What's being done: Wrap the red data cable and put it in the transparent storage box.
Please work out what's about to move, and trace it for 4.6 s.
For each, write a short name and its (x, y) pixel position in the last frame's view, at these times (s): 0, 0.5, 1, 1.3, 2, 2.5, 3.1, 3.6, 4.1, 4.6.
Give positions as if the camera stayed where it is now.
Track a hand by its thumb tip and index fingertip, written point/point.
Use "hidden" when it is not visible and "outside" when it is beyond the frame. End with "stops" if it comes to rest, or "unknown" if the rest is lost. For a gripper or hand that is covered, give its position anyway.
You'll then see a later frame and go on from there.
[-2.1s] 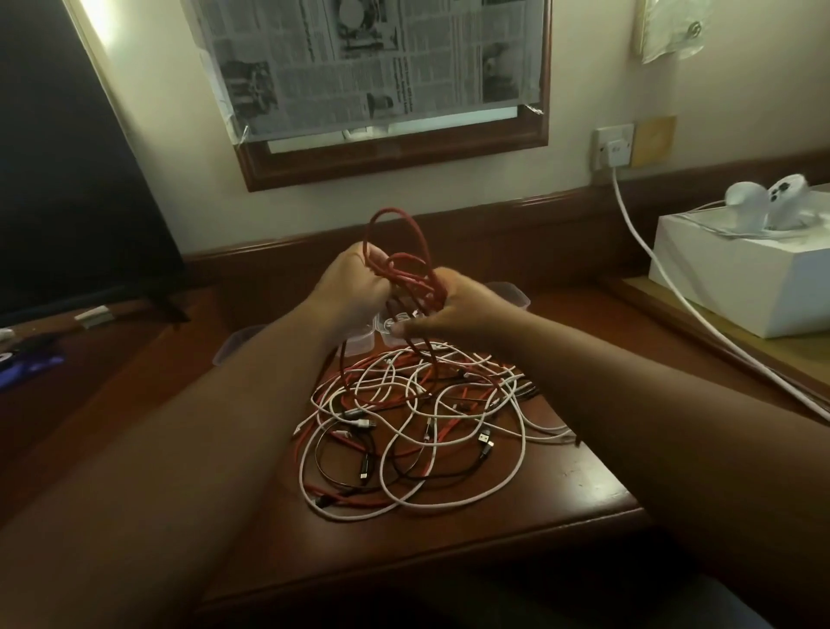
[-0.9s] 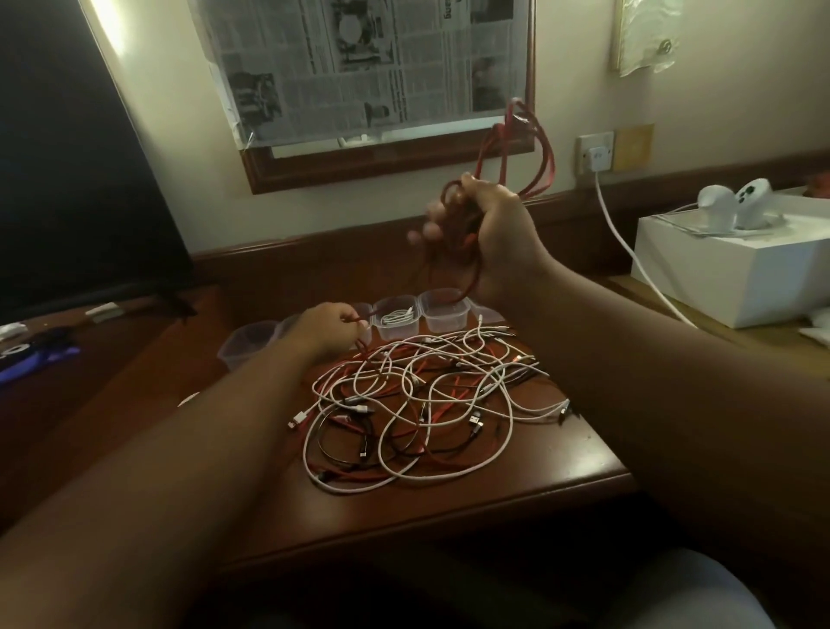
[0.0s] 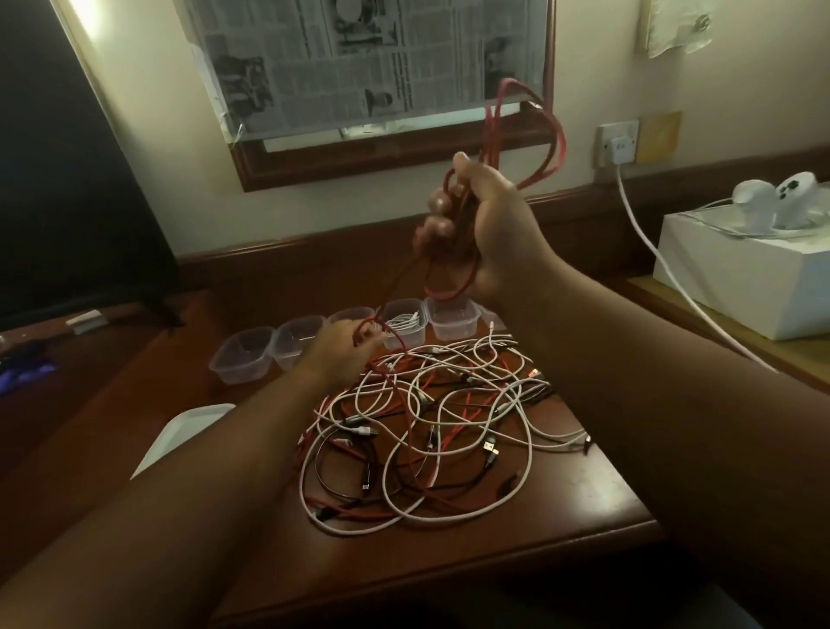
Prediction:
red data cable: (490, 169) (385, 335) (384, 369) (401, 350) (492, 233) (425, 387) (514, 260) (496, 255) (414, 271) (409, 489)
left hand: (381, 333)/(379, 347) (301, 272)/(305, 278) (267, 271)/(273, 272) (250, 265)/(250, 272) (353, 334)/(348, 353) (313, 309)/(326, 332) (306, 311)/(318, 349) (344, 300)/(351, 323) (385, 221)/(402, 230) (406, 307)/(435, 303)
right hand: (453, 164)/(448, 185) (447, 378)/(461, 355) (506, 406)/(496, 381) (497, 359)/(509, 359) (474, 219)/(472, 225) (455, 418)/(453, 416) (511, 237)/(495, 241) (480, 233)/(467, 248) (400, 313)/(394, 310) (434, 539)/(437, 480)

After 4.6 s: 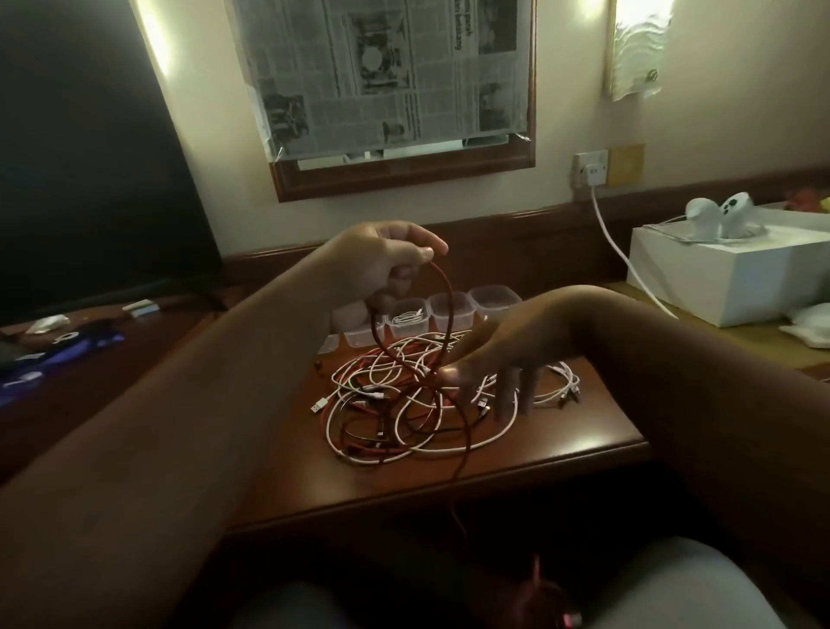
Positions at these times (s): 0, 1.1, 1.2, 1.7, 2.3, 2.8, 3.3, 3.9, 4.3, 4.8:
red data cable: (425, 376) (466, 303) (462, 306) (460, 298) (436, 401) (428, 456) (467, 299) (470, 278) (448, 325) (449, 299)
right hand: (443, 383)/(443, 384) (450, 255)/(433, 284) (449, 265)/(430, 289) (407, 315)/(417, 356) (481, 215)/(469, 240) (460, 299)/(480, 353) (434, 308)/(456, 342) (471, 220)/(468, 241) (437, 295)/(473, 342) (479, 245)/(470, 264)

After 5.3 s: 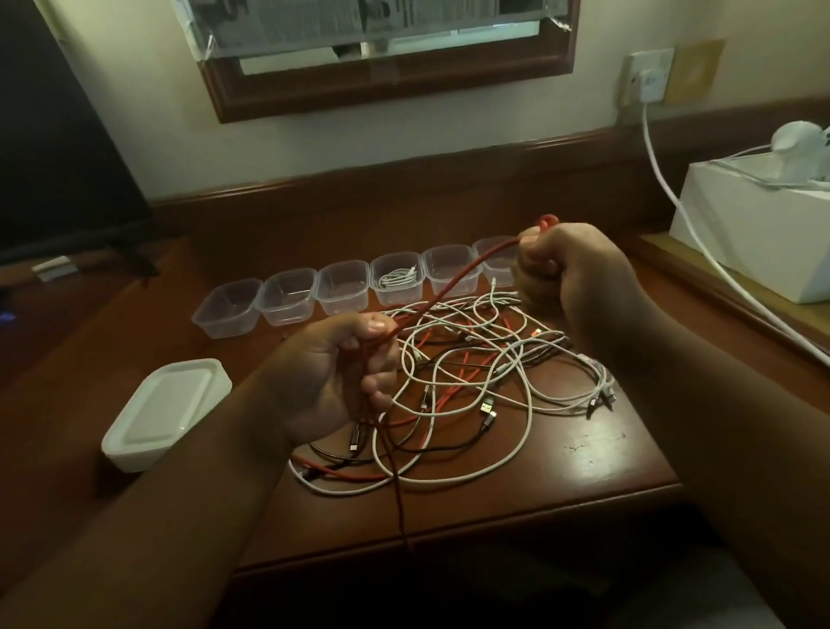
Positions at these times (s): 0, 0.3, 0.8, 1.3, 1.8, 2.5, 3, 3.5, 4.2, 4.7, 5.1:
red data cable: (486, 257) (547, 254) (528, 289) (505, 289) (503, 341) (510, 236) (496, 289) (472, 298) (449, 279) (432, 295) (421, 309)
left hand: (392, 334)/(388, 343) (365, 344)/(387, 333) (412, 325)/(402, 296) (356, 329)/(347, 298) (301, 316)/(319, 298) (435, 409)/(446, 439) (403, 345)/(403, 382) (425, 325)/(437, 348) (413, 303)/(427, 303) (404, 316)/(415, 327) (404, 307)/(419, 308)
right hand: (527, 247)/(551, 273) (502, 283)/(530, 309) (484, 297)/(510, 337) (438, 347)/(447, 348) (478, 368)/(492, 378) (567, 145)/(484, 169) (460, 263)/(463, 326) (477, 227)/(463, 285) (463, 228)/(437, 260) (406, 288)/(423, 330) (469, 251)/(443, 282)

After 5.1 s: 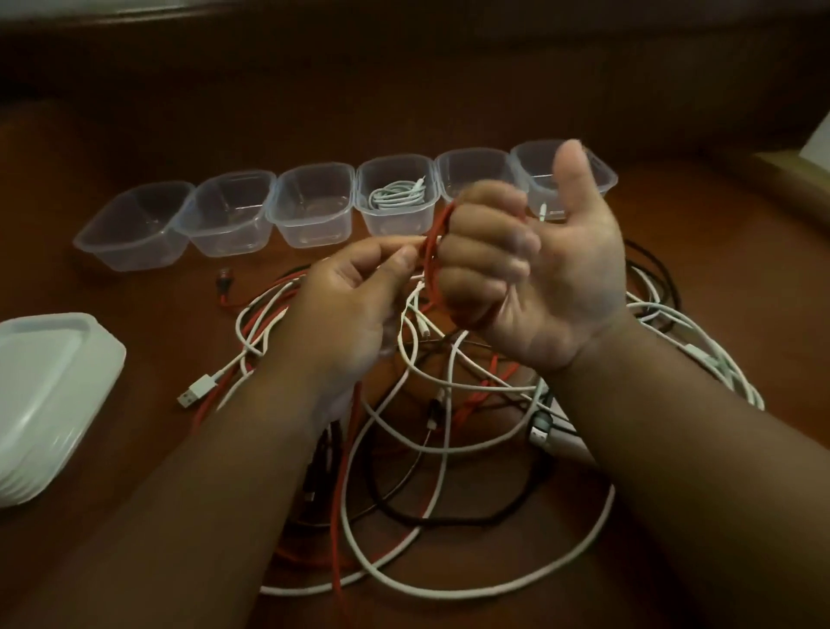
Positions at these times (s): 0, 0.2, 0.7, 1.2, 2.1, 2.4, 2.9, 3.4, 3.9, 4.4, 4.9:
red data cable: (441, 259) (497, 232) (445, 304) (520, 229) (521, 234) (471, 250) (456, 301) (525, 213) (473, 286) (543, 209) (539, 185)
left hand: (408, 251)/(437, 255) (469, 302)/(492, 333) (420, 277)/(411, 287) (465, 308)/(487, 330) (461, 305)/(480, 293) (450, 298)/(448, 301) (432, 268)/(432, 277) (470, 320)/(489, 312) (442, 286)/(437, 287) (418, 312)/(443, 308) (449, 322)/(452, 338)
right hand: (546, 146)/(500, 208) (617, 126)/(490, 178) (414, 248)/(439, 334) (582, 169)/(524, 180) (568, 175)/(533, 183) (424, 254)/(439, 305) (481, 182)/(503, 314) (535, 155)/(488, 215) (530, 137)/(521, 292) (572, 125)/(529, 220) (508, 158)/(492, 247)

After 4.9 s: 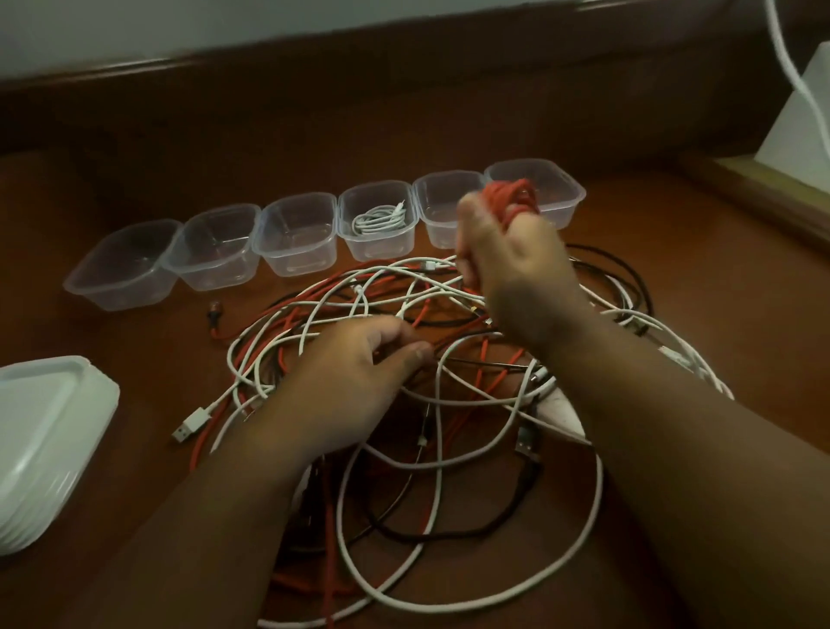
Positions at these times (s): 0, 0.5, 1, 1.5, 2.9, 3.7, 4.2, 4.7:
red data cable: (503, 210) (443, 315) (541, 200) (449, 310) (401, 321) (364, 301) (380, 300) (384, 297)
left hand: (431, 342)/(435, 357) (409, 286)/(386, 312) (436, 321)/(459, 325) (407, 288)/(404, 307) (423, 296)/(406, 318) (310, 243)/(361, 277) (344, 251)/(372, 283) (331, 262)/(396, 279)
right hand: (471, 189)/(466, 269) (426, 211)/(456, 340) (492, 176)/(463, 242) (402, 238)/(441, 330) (397, 240)/(459, 358) (369, 300)/(354, 290) (367, 298)/(356, 278) (411, 238)/(382, 254)

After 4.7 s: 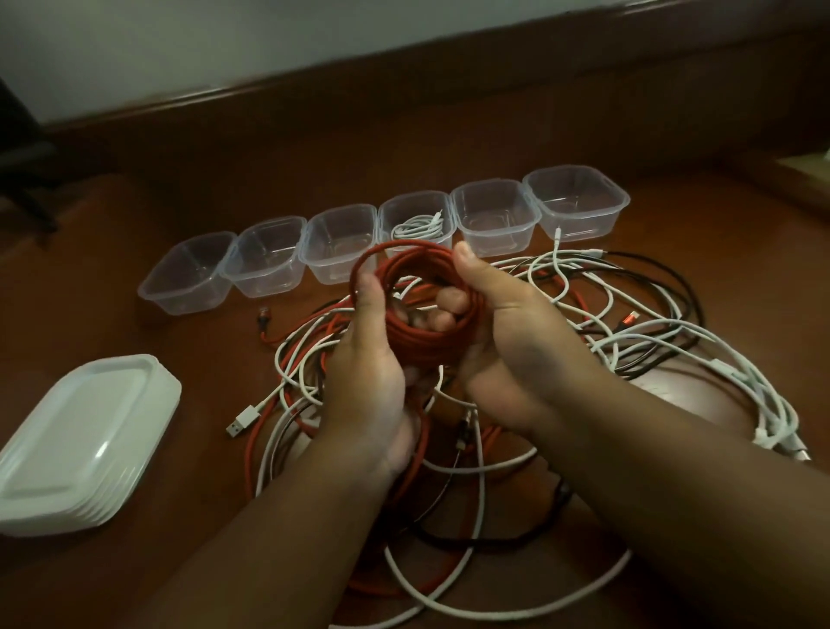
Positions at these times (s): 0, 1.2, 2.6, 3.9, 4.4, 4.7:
red data cable: (423, 303) hidden (485, 596) (462, 491) (546, 431) (660, 440)

